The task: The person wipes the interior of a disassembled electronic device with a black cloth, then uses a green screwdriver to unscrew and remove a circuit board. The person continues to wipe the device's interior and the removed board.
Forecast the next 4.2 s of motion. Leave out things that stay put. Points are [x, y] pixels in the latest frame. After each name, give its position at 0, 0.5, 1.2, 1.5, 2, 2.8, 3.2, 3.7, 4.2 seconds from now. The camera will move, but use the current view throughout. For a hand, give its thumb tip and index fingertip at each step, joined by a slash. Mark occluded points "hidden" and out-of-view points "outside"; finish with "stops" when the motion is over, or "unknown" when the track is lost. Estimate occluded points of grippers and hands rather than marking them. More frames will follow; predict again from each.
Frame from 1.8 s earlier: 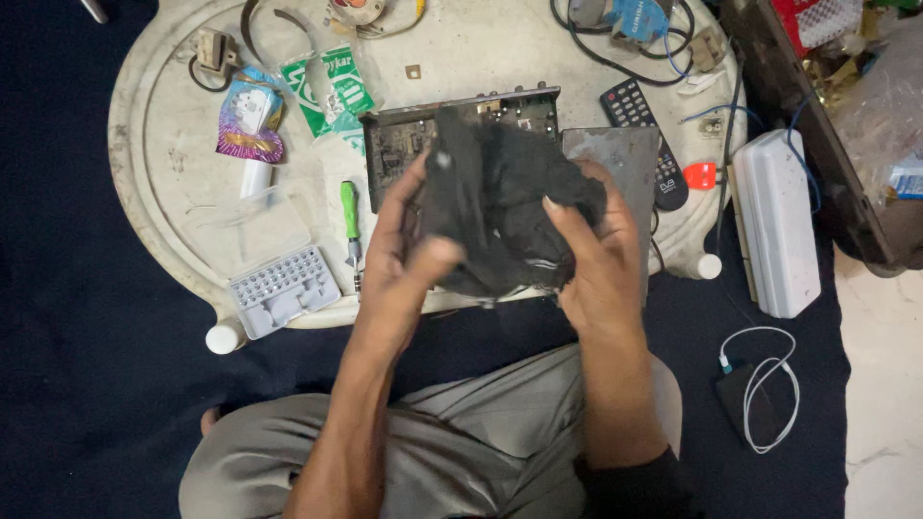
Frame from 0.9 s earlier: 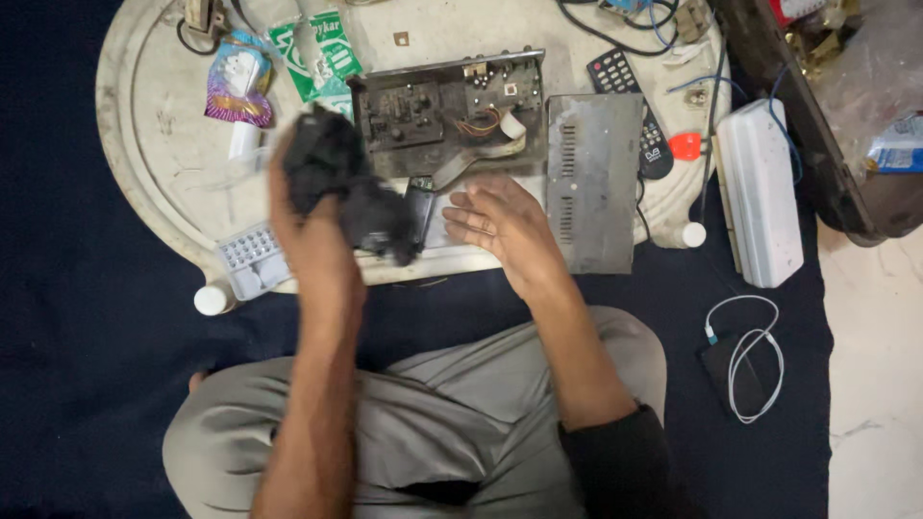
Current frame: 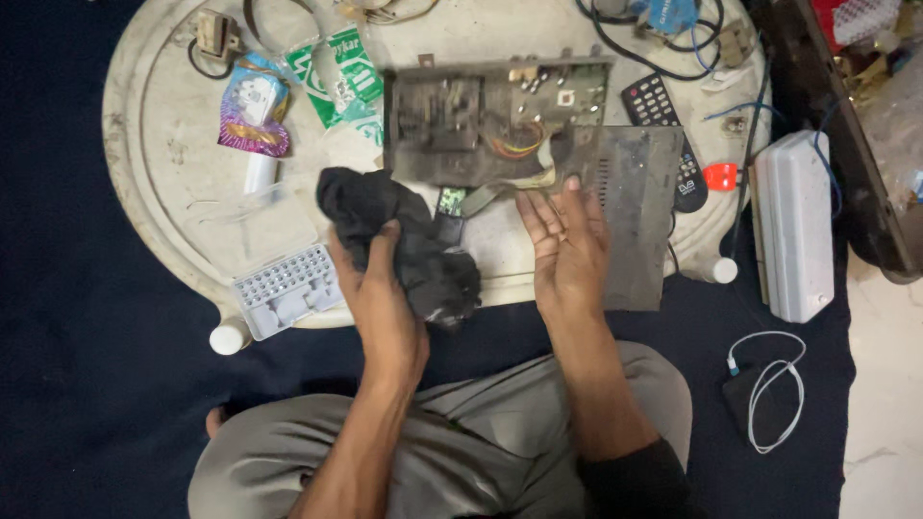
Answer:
black cloth: [407, 242] [453, 264] [433, 225] [443, 201] [376, 205] [467, 237] [481, 217] [468, 229] [484, 226]
open set-top box chassis with circuit boards: [495, 123] [492, 104] [454, 121] [458, 125] [462, 121] [446, 131] [430, 138] [421, 151] [432, 148]
left hand: [394, 228]/[373, 198] [452, 229]/[448, 217] [416, 255]/[408, 184] [437, 251]/[452, 184] [388, 247]/[378, 173] [466, 226]/[446, 189] [480, 248]/[463, 182] [474, 215]/[458, 186] [475, 250]/[478, 198]
right hand: [576, 186]/[564, 188] [587, 184]/[576, 181] [560, 204]/[546, 188] [557, 213]/[541, 202] [567, 201]/[557, 198] [531, 201]/[527, 197] [515, 202]/[508, 196] [508, 211]/[513, 197] [519, 204]/[501, 189]

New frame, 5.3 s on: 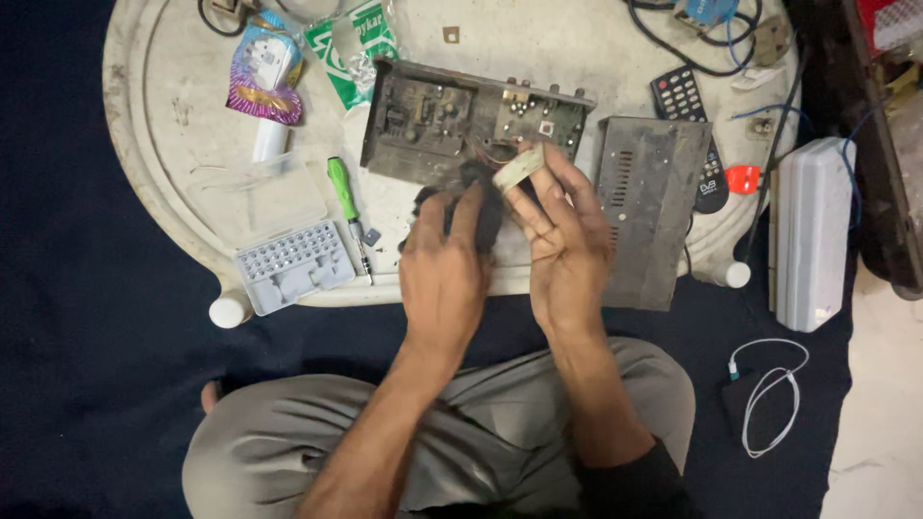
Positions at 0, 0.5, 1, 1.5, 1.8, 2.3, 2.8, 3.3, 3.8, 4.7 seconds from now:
black cloth: [469, 202] [444, 216] [477, 210] [466, 216] [455, 213] [489, 211] [470, 211] [455, 212] [455, 231] [493, 201]
left hand: [477, 249]/[479, 185] [451, 219]/[418, 180] [474, 252]/[484, 190] [477, 260]/[486, 197] [463, 254]/[466, 197] [487, 257]/[490, 202] [470, 256]/[476, 193] [458, 248]/[446, 193] [451, 198]/[441, 182] [483, 233]/[480, 180]
right hand: [555, 195]/[544, 154] [541, 197]/[540, 169] [527, 192]/[503, 191] [532, 198]/[510, 187] [536, 196]/[513, 182] [539, 182]/[530, 192] [540, 199]/[518, 185] [546, 192]/[521, 179] [561, 187]/[515, 176] [523, 198]/[524, 181]

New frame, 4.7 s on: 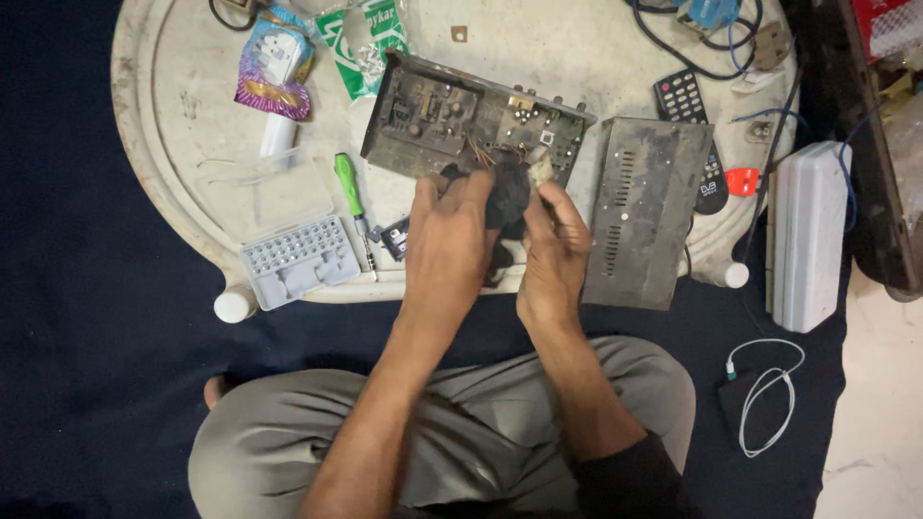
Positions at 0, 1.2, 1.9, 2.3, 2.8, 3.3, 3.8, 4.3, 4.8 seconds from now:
black cloth: [502, 199] [422, 170] [525, 211] [435, 189] [435, 192] [482, 188] [428, 203] [510, 215] [515, 211]
left hand: [491, 231]/[490, 177] [394, 146]/[386, 128] [517, 232]/[504, 157] [426, 177]/[406, 127] [426, 189]/[417, 142] [493, 204]/[481, 168] [428, 195]/[397, 167] [501, 244]/[509, 178] [502, 231]/[497, 175]
right hand: [530, 198]/[531, 180] [511, 209]/[511, 190] [643, 211]/[560, 144] [635, 204]/[538, 160] [511, 240]/[468, 195] [512, 220]/[507, 218] [581, 181]/[530, 169] [542, 194]/[533, 178] [541, 187]/[536, 175]

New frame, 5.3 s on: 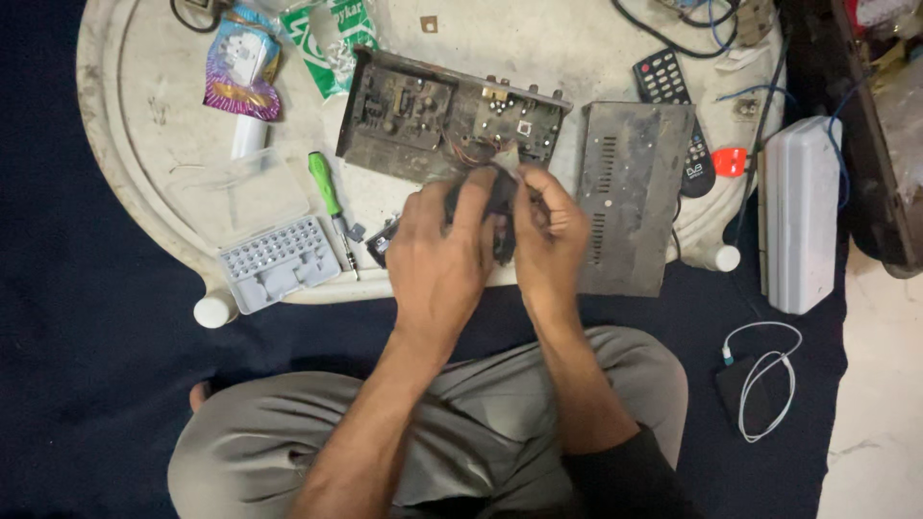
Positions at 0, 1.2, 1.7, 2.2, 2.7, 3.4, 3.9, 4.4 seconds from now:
black cloth: [493, 205] [485, 193] [493, 193] [488, 194] [493, 185] [509, 198] [501, 197] [493, 201]
left hand: [487, 223]/[482, 170] [493, 217]/[497, 166] [497, 216]/[501, 161] [488, 208]/[474, 156] [492, 213]/[493, 153] [485, 178]/[471, 156] [504, 219]/[481, 151] [501, 214]/[478, 173]
right hand: [518, 182]/[515, 166] [516, 186]/[513, 164] [516, 182]/[513, 161] [521, 174]/[513, 164] [507, 190]/[501, 161] [545, 201]/[534, 181] [520, 190]/[521, 186] [524, 185]/[534, 189]

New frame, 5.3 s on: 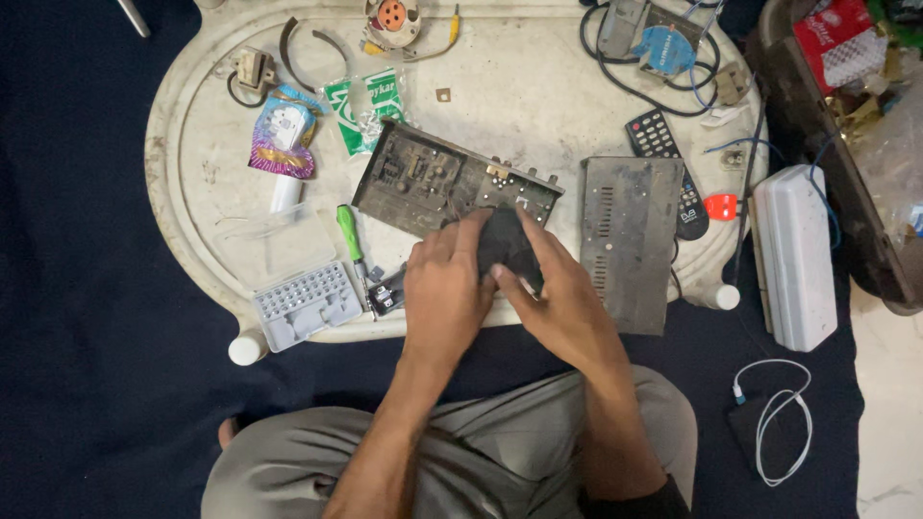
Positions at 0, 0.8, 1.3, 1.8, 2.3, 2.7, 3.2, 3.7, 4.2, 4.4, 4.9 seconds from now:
black cloth: [508, 248] [507, 225] [457, 222] [485, 256] [486, 243] [465, 251] [465, 265] [472, 269] [466, 274] [477, 268] [462, 270]
left hand: [493, 276]/[485, 210] [499, 248]/[480, 194] [437, 235]/[437, 184] [481, 269]/[467, 209] [498, 251]/[482, 211] [467, 266]/[459, 241] [449, 266]/[445, 241] [457, 256]/[441, 233] [452, 251]/[452, 237] [467, 244]/[462, 228] [448, 256]/[443, 239]
right hand: [501, 272]/[521, 210] [524, 230]/[534, 208] [484, 260]/[487, 222] [509, 286]/[519, 257] [522, 255]/[517, 225] [504, 250]/[505, 232] [504, 243]/[504, 229] [503, 235]/[493, 233] [505, 232]/[495, 230] [505, 234]/[496, 231] [499, 241]/[493, 229]

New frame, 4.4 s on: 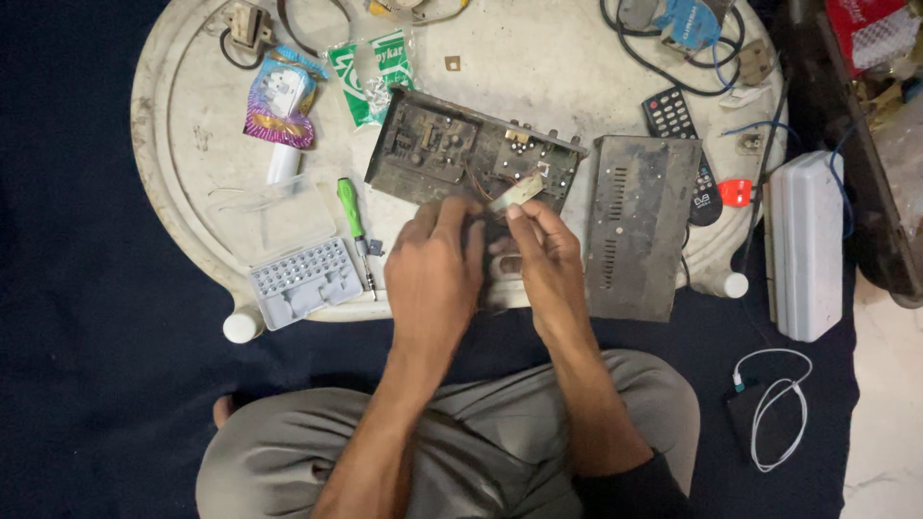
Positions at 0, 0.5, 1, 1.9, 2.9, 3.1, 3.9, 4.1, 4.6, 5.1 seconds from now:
black cloth: [483, 252] [466, 253] [479, 274] [461, 241] [476, 236] [465, 234] [492, 201] [474, 230] [498, 221] [466, 199]
left hand: [473, 226]/[467, 208] [451, 237]/[447, 219] [450, 241]/[452, 225] [453, 222]/[437, 203] [430, 218]/[415, 213] [412, 198]/[404, 198] [415, 188]/[430, 197] [436, 193]/[429, 180] [478, 249]/[467, 179] [474, 210]/[430, 180]
right hand: [513, 214]/[502, 211] [506, 222]/[499, 209] [497, 219]/[484, 215] [546, 204]/[525, 200] [466, 264]/[471, 257] [468, 262]/[473, 242] [506, 229]/[503, 199] [522, 219]/[531, 183] [492, 256]/[516, 188] [518, 242]/[519, 188]

